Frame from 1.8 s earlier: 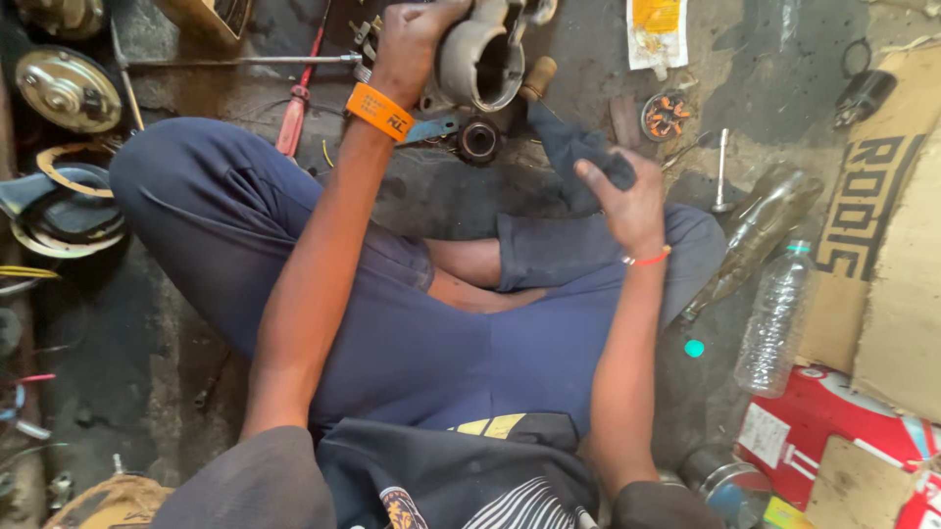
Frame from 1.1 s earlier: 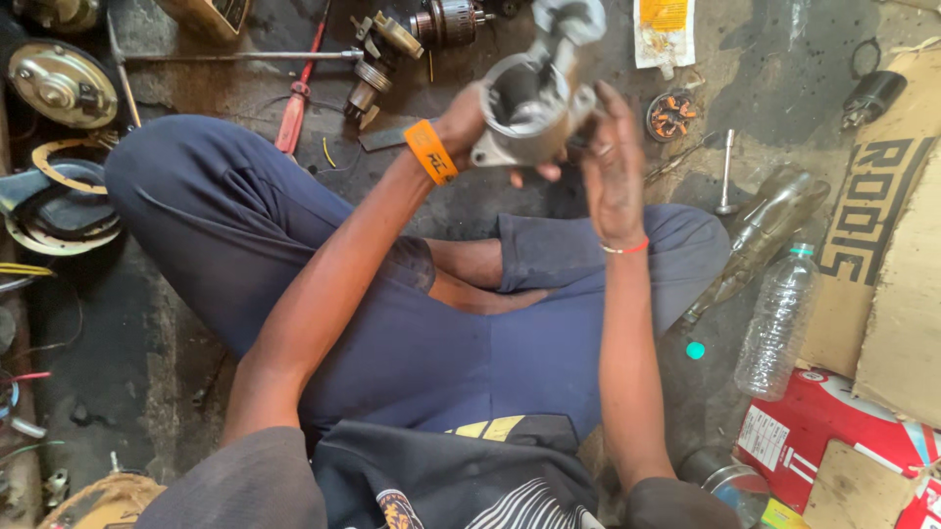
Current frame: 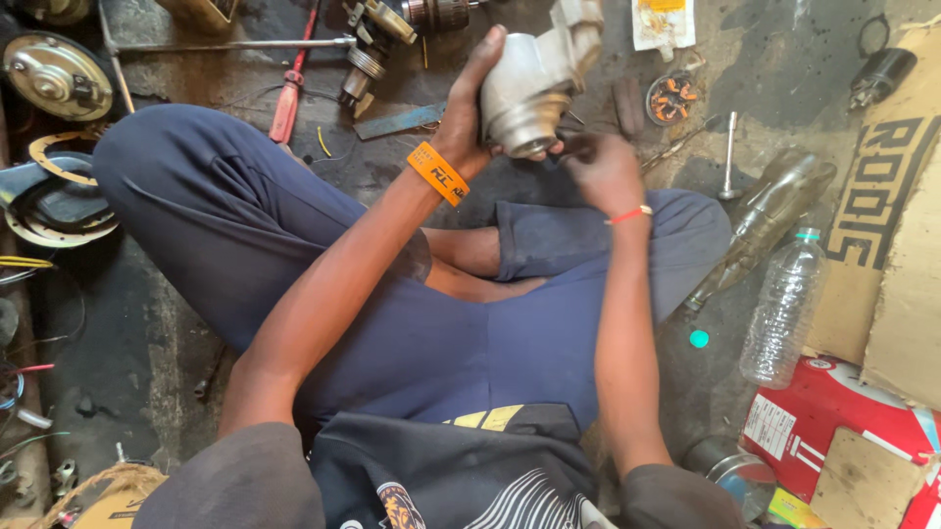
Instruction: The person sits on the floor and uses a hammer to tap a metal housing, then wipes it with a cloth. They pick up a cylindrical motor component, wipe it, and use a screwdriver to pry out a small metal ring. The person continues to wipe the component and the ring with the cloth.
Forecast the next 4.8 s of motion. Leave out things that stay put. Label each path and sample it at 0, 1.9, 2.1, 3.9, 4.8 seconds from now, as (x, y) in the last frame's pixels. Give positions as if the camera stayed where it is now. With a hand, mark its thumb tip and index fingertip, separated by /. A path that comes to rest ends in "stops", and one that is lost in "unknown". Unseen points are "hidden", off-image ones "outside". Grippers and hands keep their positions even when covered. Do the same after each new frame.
silver cast metal motor housing: (529, 85) (490, 46) hidden (385, 152) (385, 152)
dark wiping cloth: (541, 176) (508, 150) (518, 154) (532, 144) (528, 181)
cylindrical motor armature: (441, 12) hidden hidden hidden (555, 84)
left hand: (490, 44)/(548, 75) outside/(436, 5) unknown
right hand: (569, 157)/(570, 139) (540, 164)/(545, 148) (554, 175)/(570, 166) (591, 110)/(581, 109) (568, 134)/(545, 117)

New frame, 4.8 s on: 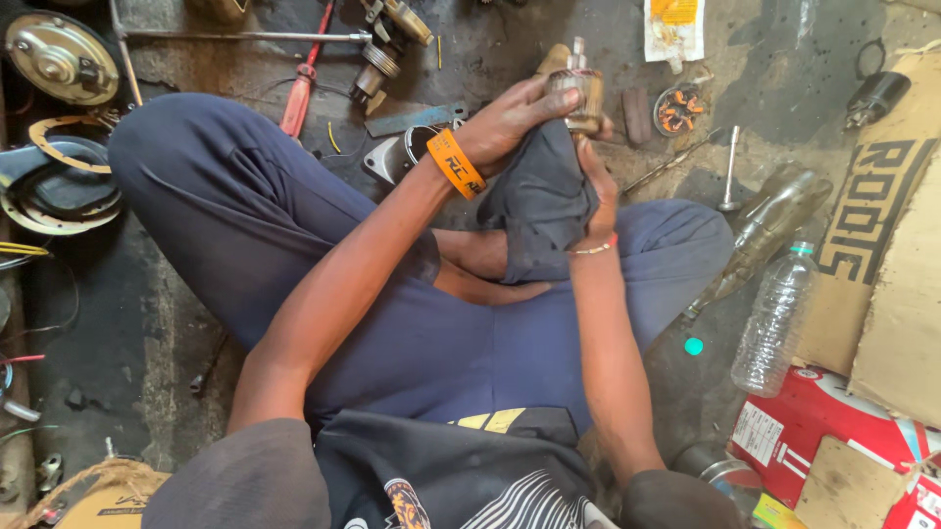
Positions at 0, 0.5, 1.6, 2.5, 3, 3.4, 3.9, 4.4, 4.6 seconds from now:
dark wiping cloth: (541, 191) (587, 146) (547, 156) (558, 165) (534, 188) (527, 201) (516, 234) (503, 213) (501, 245)
cylindrical motor armature: (575, 97) (510, 58) (515, 81) (496, 84) (532, 111) (541, 126) (551, 159) (547, 143) (542, 169)
left hand: (574, 97)/(597, 86) (533, 42)/(525, 33) (525, 32)/(514, 16) (486, 33)/(489, 39) (541, 53)/(541, 60) (571, 86)/(570, 99) (590, 126)/(587, 137) (582, 109)/(582, 115) (582, 143)/(583, 147)
right hand: (583, 147)/(560, 129) (633, 124)/(625, 109) (587, 138)/(563, 138) (637, 132)/(613, 117) (531, 162)/(524, 152) (542, 171)/(519, 167) (561, 199)/(530, 187) (517, 178)/(514, 146) (524, 205)/(497, 186)

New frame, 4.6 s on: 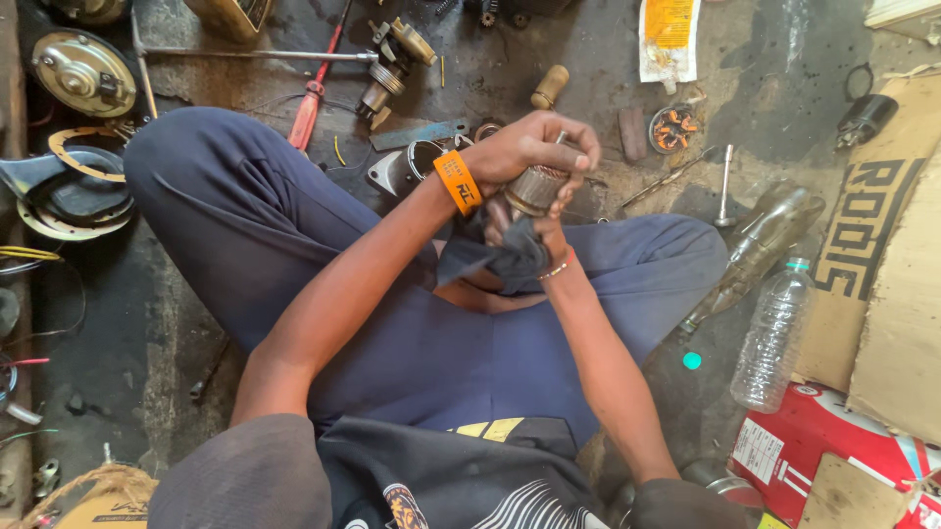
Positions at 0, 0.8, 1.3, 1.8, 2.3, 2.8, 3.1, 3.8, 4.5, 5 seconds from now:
dark wiping cloth: (500, 257) (498, 218) (573, 171) (533, 192) (597, 148) (562, 160) (559, 154) (532, 188) (551, 166) (512, 179)
cylindrical motor armature: (540, 184) (551, 149) (525, 92) (536, 154) (520, 130) (512, 167) (511, 155) (528, 154) (511, 133) (491, 91)
left hand: (578, 158)/(579, 163) (583, 116)/(569, 136) (544, 120)/(526, 70) (508, 147)/(545, 109) (519, 144)/(522, 104) (505, 206)/(511, 167) (492, 162)/(503, 135) (520, 145)/(537, 124) (505, 147)/(511, 113) (476, 116)/(479, 71)
right hand: (523, 218)/(496, 200) (523, 191)/(519, 155) (630, 151)/(623, 127) (539, 173)/(532, 178) (639, 162)/(651, 136) (530, 175)/(552, 150) (527, 158)/(541, 140) (554, 168)/(541, 152) (540, 160)/(554, 147) (533, 158)/(541, 145)

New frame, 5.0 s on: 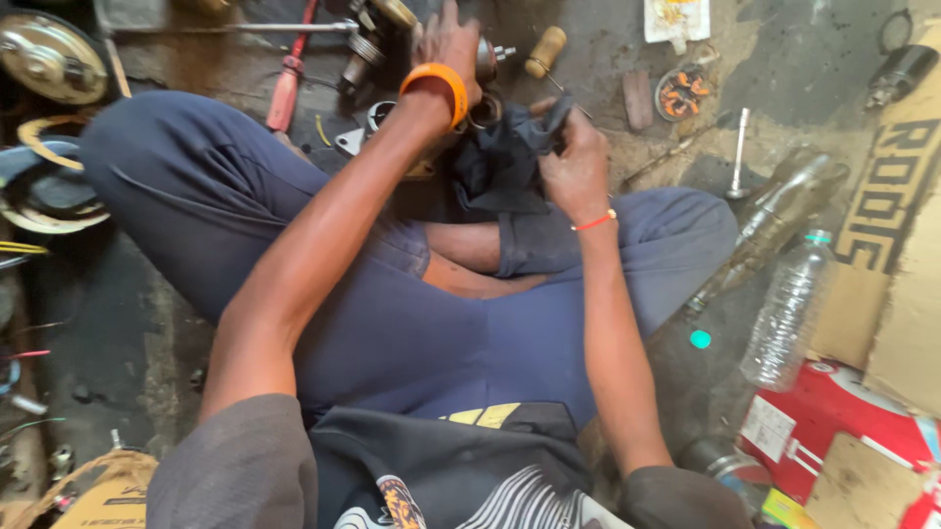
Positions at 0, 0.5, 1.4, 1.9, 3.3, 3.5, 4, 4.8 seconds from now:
dark wiping cloth: (507, 154) (511, 159) (538, 153) (561, 138) (564, 156) (566, 145) (580, 130) (554, 142)
small metal cylindrical plunger: hidden hidden (559, 99) (552, 106) hidden (564, 106) (543, 87) (524, 97)
left hand: (470, 87)/(472, 37) (479, 51)/(464, 19) (558, 116)/(558, 102) (553, 106)/(533, 119) (571, 130)/(558, 130) (559, 74)/(553, 75) (548, 56)/(541, 88) (540, 75)/(511, 103)
right hand: (529, 130)/(537, 115) (552, 130)/(543, 113) (578, 118)/(558, 105) (562, 121)/(554, 108) (580, 114)/(569, 109) (583, 118)/(577, 98) (614, 97)/(607, 98) (543, 128)/(558, 110)

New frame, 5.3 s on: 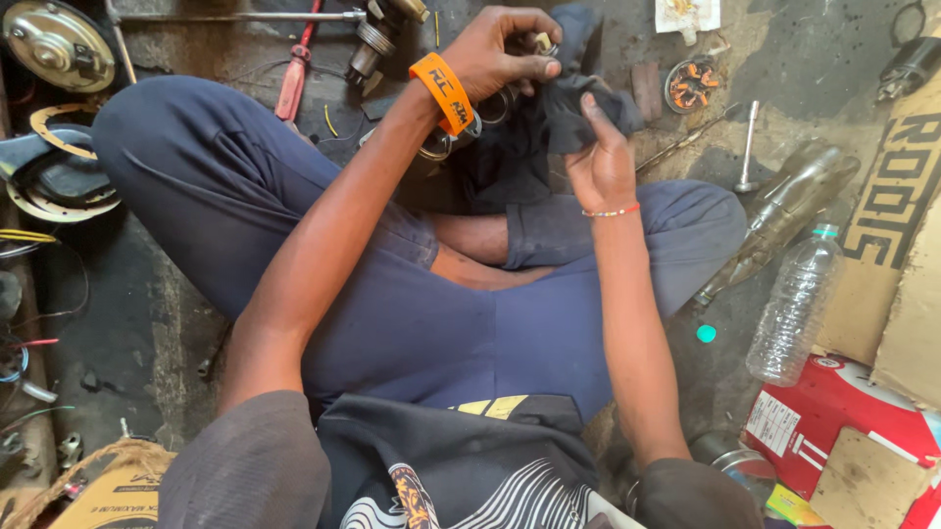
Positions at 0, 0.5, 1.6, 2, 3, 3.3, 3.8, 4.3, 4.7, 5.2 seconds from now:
dark wiping cloth: (559, 115) (603, 93) (643, 100) (600, 117) (598, 129) (584, 123) (596, 119) (597, 120) (581, 122) (585, 129)
small metal cylindrical plunger: (544, 47) (541, 60) (545, 65) (544, 66) (550, 79) (551, 82) (563, 99) (582, 89) (551, 108) (568, 83)
left hand: (559, 70)/(561, 48) (552, 28)/(528, 70) (557, 33)/(535, 73) (552, 33)/(535, 72) (562, 49)/(541, 86) (563, 52)/(541, 87) (575, 77)/(558, 102) (577, 103)/(591, 78) (571, 94)/(546, 105) (569, 98)/(567, 79)
right hand: (591, 102)/(591, 83) (635, 129)/(664, 81) (615, 162)/(632, 131) (625, 138)/(637, 131) (631, 112)/(651, 94) (614, 120)/(639, 108) (615, 100)/(634, 83) (649, 99)/(647, 80) (589, 114)/(614, 101) (616, 116)/(617, 80)

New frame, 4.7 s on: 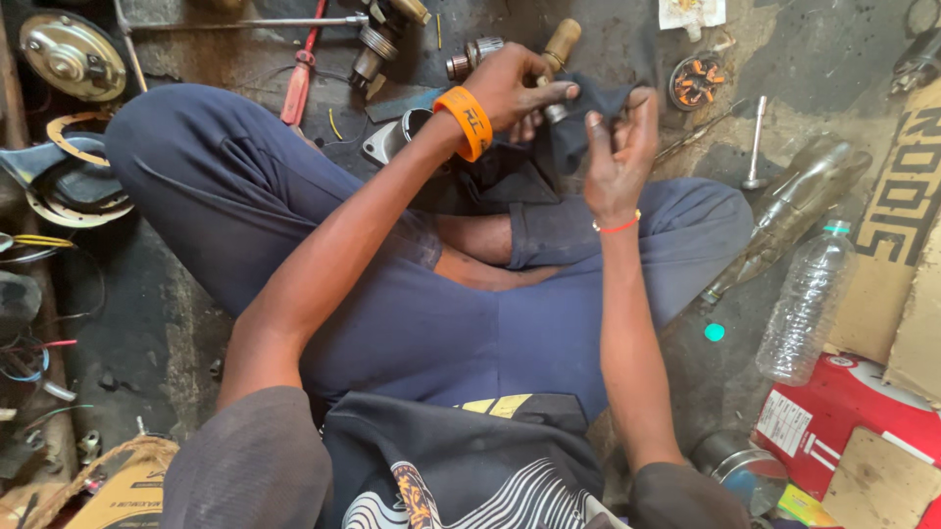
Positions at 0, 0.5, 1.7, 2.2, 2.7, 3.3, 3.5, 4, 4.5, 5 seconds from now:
dark wiping cloth: (585, 121) (589, 127) (582, 141) (569, 130) (566, 127) (577, 116) (574, 109) (571, 108) (540, 145) (530, 151)
small metal cylindrical plunger: (554, 107) (571, 81) hidden (593, 117) (580, 117) (564, 117) (560, 105) (554, 107) (538, 85) (520, 14)
left hand: (574, 93)/(549, 104) (572, 96)/(570, 77) (593, 113)/(564, 106) (578, 72)/(551, 62) (572, 85)/(575, 54) (571, 139)/(546, 119) (576, 127)/(543, 112) (561, 128)/(547, 105) (548, 106)/(526, 77) (555, 17)/(535, 29)
right hand: (593, 112)/(618, 99) (620, 113)/(621, 78) (608, 95)/(601, 86) (626, 107)/(622, 75) (591, 105)/(581, 76) (581, 111)/(590, 98) (587, 107)/(590, 90) (580, 115)/(585, 84) (559, 120)/(564, 107) (679, 103)/(701, 89)

